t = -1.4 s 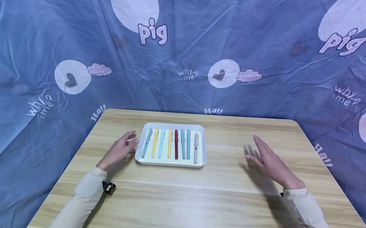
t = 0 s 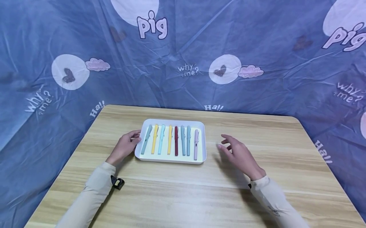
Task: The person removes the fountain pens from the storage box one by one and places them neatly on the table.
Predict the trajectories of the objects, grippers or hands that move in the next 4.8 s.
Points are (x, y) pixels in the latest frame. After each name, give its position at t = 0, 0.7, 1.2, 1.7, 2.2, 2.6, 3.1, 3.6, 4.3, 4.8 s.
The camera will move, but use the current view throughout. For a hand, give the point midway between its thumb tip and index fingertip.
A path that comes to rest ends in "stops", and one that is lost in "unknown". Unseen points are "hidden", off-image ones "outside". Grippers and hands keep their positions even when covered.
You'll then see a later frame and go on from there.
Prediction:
lilac fountain pen: (196, 144) (196, 144) (196, 144) (196, 144) (196, 144) (196, 144) (194, 143) (193, 143) (194, 140) (195, 137)
right hand: (225, 141) (207, 141) (201, 143) (201, 147) (201, 147) (199, 148) (199, 148) (198, 148) (199, 146) (198, 143)

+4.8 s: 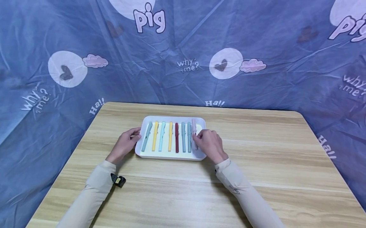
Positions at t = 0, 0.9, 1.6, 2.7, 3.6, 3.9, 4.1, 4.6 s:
lilac fountain pen: (195, 134) (205, 133) (222, 137) stops
right hand: (199, 140) (209, 138) (226, 143) (228, 144) (227, 141) stops

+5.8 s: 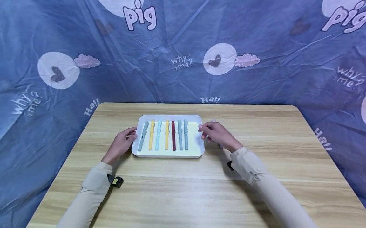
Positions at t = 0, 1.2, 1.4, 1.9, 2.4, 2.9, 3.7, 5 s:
teal fountain pen: (186, 135) (186, 135) (186, 135) (186, 135) (186, 135) (185, 134) (187, 131) (210, 129)
right hand: (203, 130) (191, 138) (190, 138) (189, 139) (190, 140) (189, 139) (191, 136) (214, 134)

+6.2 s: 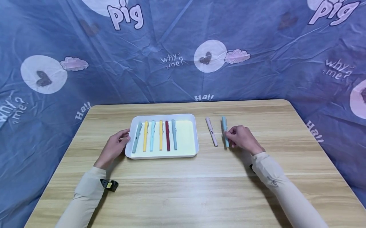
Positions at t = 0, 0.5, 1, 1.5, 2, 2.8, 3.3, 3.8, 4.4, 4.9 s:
right hand: (231, 137) (231, 138) (231, 137) (231, 136) (230, 136) (230, 137) (230, 138) (230, 134) (220, 128) (209, 126)

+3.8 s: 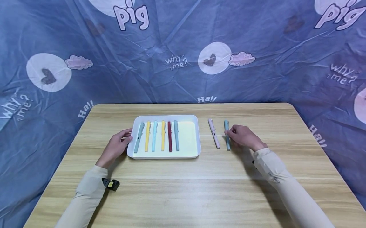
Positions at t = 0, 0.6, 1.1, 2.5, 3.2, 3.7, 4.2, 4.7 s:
right hand: (233, 136) (223, 130) (212, 128) (182, 137) (180, 138) stops

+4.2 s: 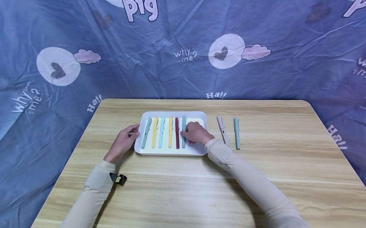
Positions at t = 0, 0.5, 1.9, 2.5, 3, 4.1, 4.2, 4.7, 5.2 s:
gray-blue fountain pen: (184, 132) (184, 132) (188, 129) (198, 127) (208, 127) (234, 127) (236, 128) (246, 130) (251, 132)
right hand: (187, 137) (186, 136) (193, 133) (202, 131) (212, 132) (239, 132) (241, 133) (251, 135) (256, 137)

